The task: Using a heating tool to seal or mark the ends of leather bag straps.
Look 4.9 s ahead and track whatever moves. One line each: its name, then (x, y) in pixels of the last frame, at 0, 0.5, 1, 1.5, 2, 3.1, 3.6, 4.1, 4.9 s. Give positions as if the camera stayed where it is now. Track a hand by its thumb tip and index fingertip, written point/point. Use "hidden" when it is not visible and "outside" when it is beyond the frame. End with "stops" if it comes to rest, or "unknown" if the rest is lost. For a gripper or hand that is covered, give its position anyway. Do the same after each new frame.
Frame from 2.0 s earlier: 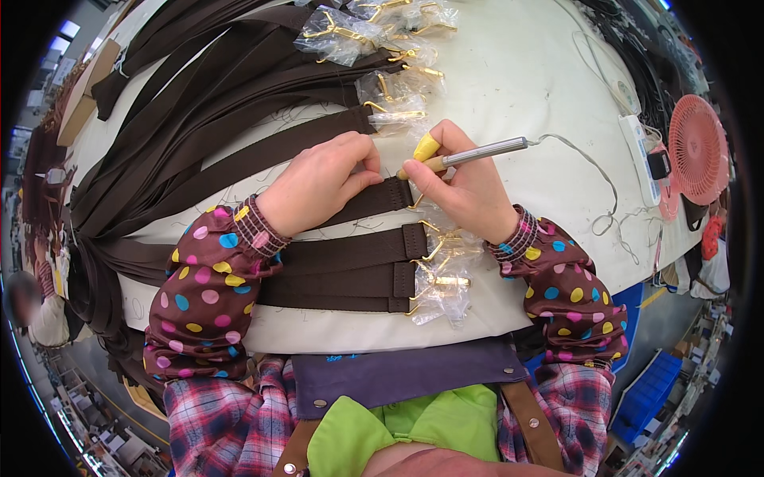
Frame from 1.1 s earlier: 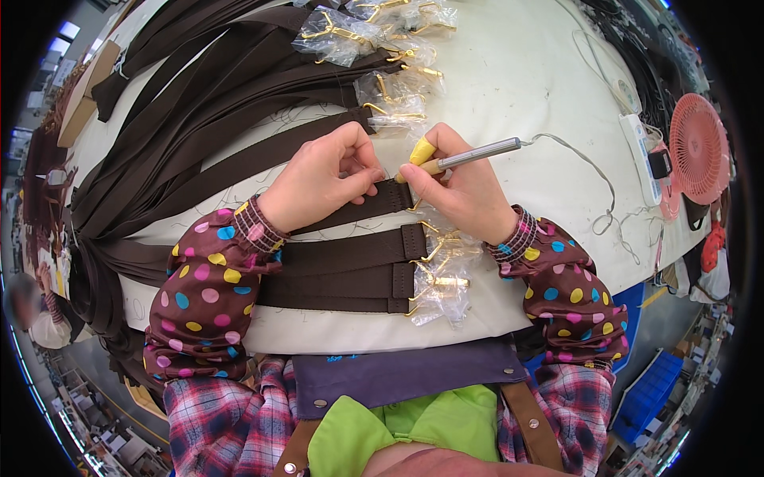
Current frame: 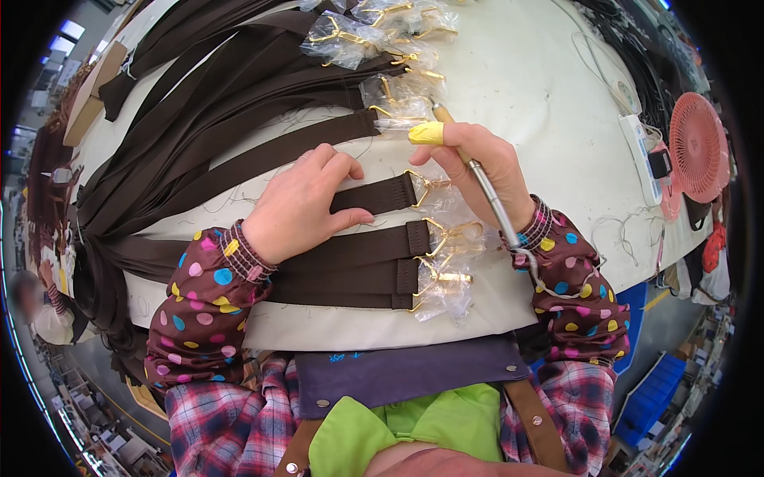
corded heating pen: (480, 176) (463, 125) (467, 200) (474, 189) (481, 184) (488, 168) (482, 172) (480, 172) (488, 170)
brown strap with gold clasp: (364, 198) (368, 197) (372, 200) (361, 196) (398, 185) (399, 192) (398, 194) stops
left hand: (361, 206)/(351, 172) (362, 208)/(349, 187) (352, 212)/(355, 202) (311, 230)/(324, 219) (382, 206)/(382, 190) (399, 184)/(388, 180) (397, 185)/(386, 181) (401, 184)/(386, 178) (405, 185)/(404, 179)
right hand: (422, 158)/(423, 143) (436, 104)/(433, 92) (425, 205)/(428, 178) (451, 178)/(454, 171) (445, 173)/(440, 156) (434, 175)/(451, 169) (428, 182)/(448, 172) (427, 179)/(448, 172) (435, 173)/(454, 169)

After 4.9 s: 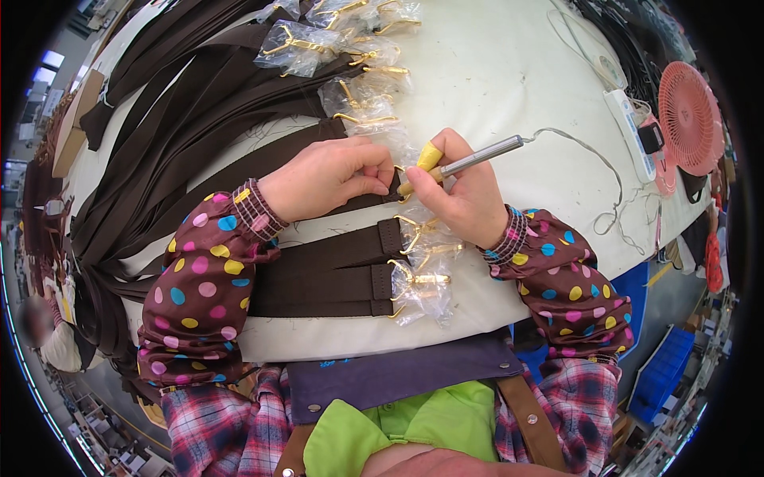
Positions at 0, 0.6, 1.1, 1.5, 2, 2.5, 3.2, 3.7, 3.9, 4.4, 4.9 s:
corded heating pen: (463, 163) (460, 164) (458, 158) (457, 158) (455, 157) (460, 156) (459, 156) (483, 165) (471, 174) (472, 190) (480, 226)
brown strap with gold clasp: (368, 199) (364, 200) (363, 199) (363, 198) (364, 197) (365, 197) (366, 198) (373, 200) (375, 188) (359, 196) (357, 266)
left hand: (380, 188)/(378, 181) (381, 186)/(376, 177) (376, 171)/(364, 170) (378, 170)/(366, 169) (376, 168)/(367, 166) (377, 169)/(372, 167) (379, 168)/(371, 163) (383, 188)/(371, 163) (388, 201)/(374, 172) (355, 157)/(347, 138) (333, 329)/(348, 261)

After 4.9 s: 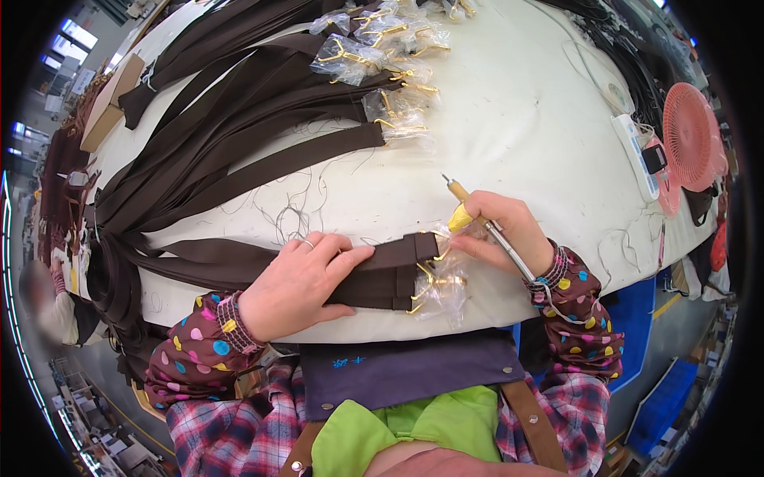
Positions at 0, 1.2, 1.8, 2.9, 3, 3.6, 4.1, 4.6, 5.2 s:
corded heating pen: (492, 230) (430, 171) (471, 172) (457, 179) (458, 178) (462, 174) (480, 162) (469, 169) (466, 170)
brown strap with gold clasp: (380, 255) (379, 233) stops
brown strap with gold clasp: (322, 148) (346, 186) (345, 170) (365, 186) (366, 185) (377, 192) (396, 191) stops
bunch of brown straps with wrapped clasps: (272, 72) (272, 72) (290, 68) (277, 95) stops
left hand: (348, 319)/(370, 254) (343, 146)/(343, 138) (312, 20)/(318, 13) (387, 133)/(381, 122) (387, 135)/(381, 122) (373, 209)/(376, 179) (389, 209)/(385, 197) (391, 201)/(385, 193) (390, 200)/(385, 193)
right hand: (453, 245)/(461, 224) (417, 179)/(413, 160) (437, 177)/(445, 163) (433, 184)/(440, 166) (434, 183)/(440, 165) (437, 181)/(442, 158) (421, 174)/(423, 164) (414, 186)/(434, 179) (412, 186)/(434, 180)

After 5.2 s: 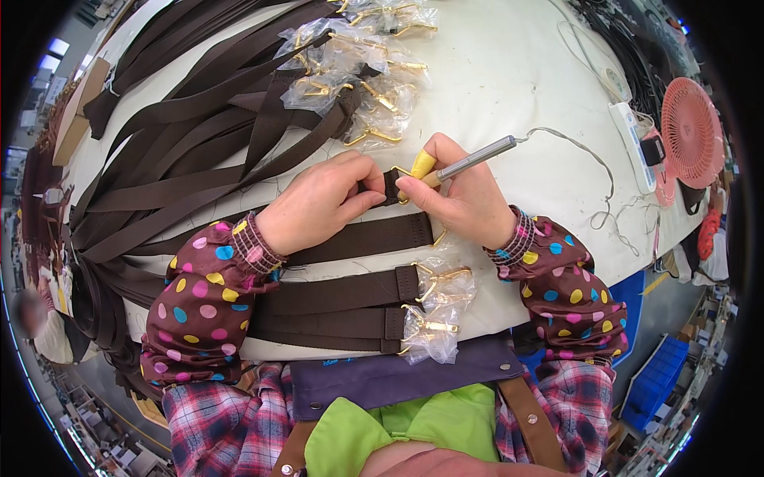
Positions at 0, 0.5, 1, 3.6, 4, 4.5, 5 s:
corded heating pen: (461, 165) (460, 165) (460, 164) (457, 154) (460, 143) (451, 147) (448, 148)
brown strap with gold clasp: (387, 188) (387, 188) (387, 188) (375, 193) (372, 195) stops
left hand: (377, 199)/(370, 191) (377, 199)/(370, 191) (377, 198)/(370, 190) (374, 168)/(366, 168) (367, 180)/(361, 162) (368, 176)/(359, 169) (368, 176)/(358, 169)
right hand: (401, 184)/(425, 176) (400, 186)/(423, 173) (399, 186)/(421, 172) (396, 168)/(420, 157) (394, 159)/(421, 149) (390, 164)/(415, 155) (386, 167)/(413, 156)

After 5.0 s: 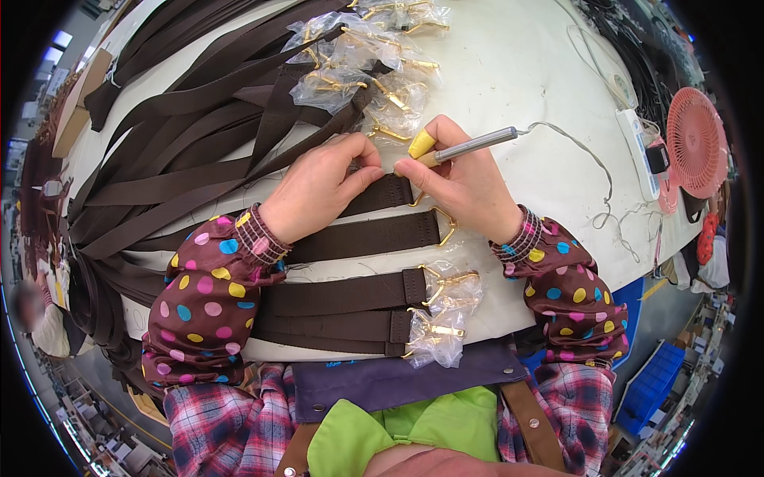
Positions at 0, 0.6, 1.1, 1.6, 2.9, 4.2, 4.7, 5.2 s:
corded heating pen: (460, 149) (470, 182) (465, 190) (475, 185) hidden (461, 139) (461, 139) (473, 142)
brown strap with gold clasp: (377, 196) (381, 184) (376, 192) (386, 183) stops
left hand: (378, 174)/(366, 167) (389, 191)/(370, 170) (353, 196)/(341, 184) (375, 207)/(370, 182) (375, 194)/(370, 184) (381, 162)/(371, 161) (382, 162)/(373, 161) (381, 192)/(385, 176)
right hand: (397, 166)/(424, 156) (431, 177)/(435, 151) (435, 184)/(432, 164) (418, 180)/(420, 161) unknown

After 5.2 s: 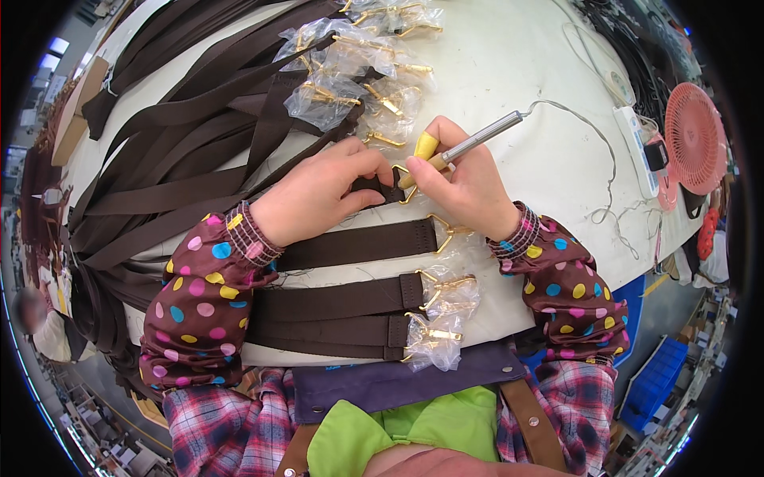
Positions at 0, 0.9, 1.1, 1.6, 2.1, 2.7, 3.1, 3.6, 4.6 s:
corded heating pen: (466, 145) (457, 149) (457, 149) (455, 146) (453, 146) (465, 184) (485, 207) (483, 250) (465, 139)
brown strap with gold clasp: (376, 188) (376, 199) (377, 199) (371, 195) (371, 196) (371, 194) (358, 225) (338, 267) (348, 262)
brown strap with gold clasp: hidden hidden hidden (298, 156) (298, 156) (298, 156) (298, 156) (323, 137) (226, 220)
left hand: (376, 198)/(380, 181) (380, 191)/(375, 181) (379, 190)/(375, 180) (371, 166)/(364, 166) (373, 166)/(363, 164) (351, 188)/(343, 179) (349, 258)/(344, 209) (331, 157)/(323, 132) (321, 211)/(343, 186)
right hand: (405, 162)/(425, 156) (401, 175)/(417, 165) (402, 174)/(418, 164) (397, 161)/(417, 153) (395, 163)/(417, 154) (435, 183)/(436, 161) (459, 213)/(460, 197) (453, 260)/(453, 240) (430, 138)/(433, 119)

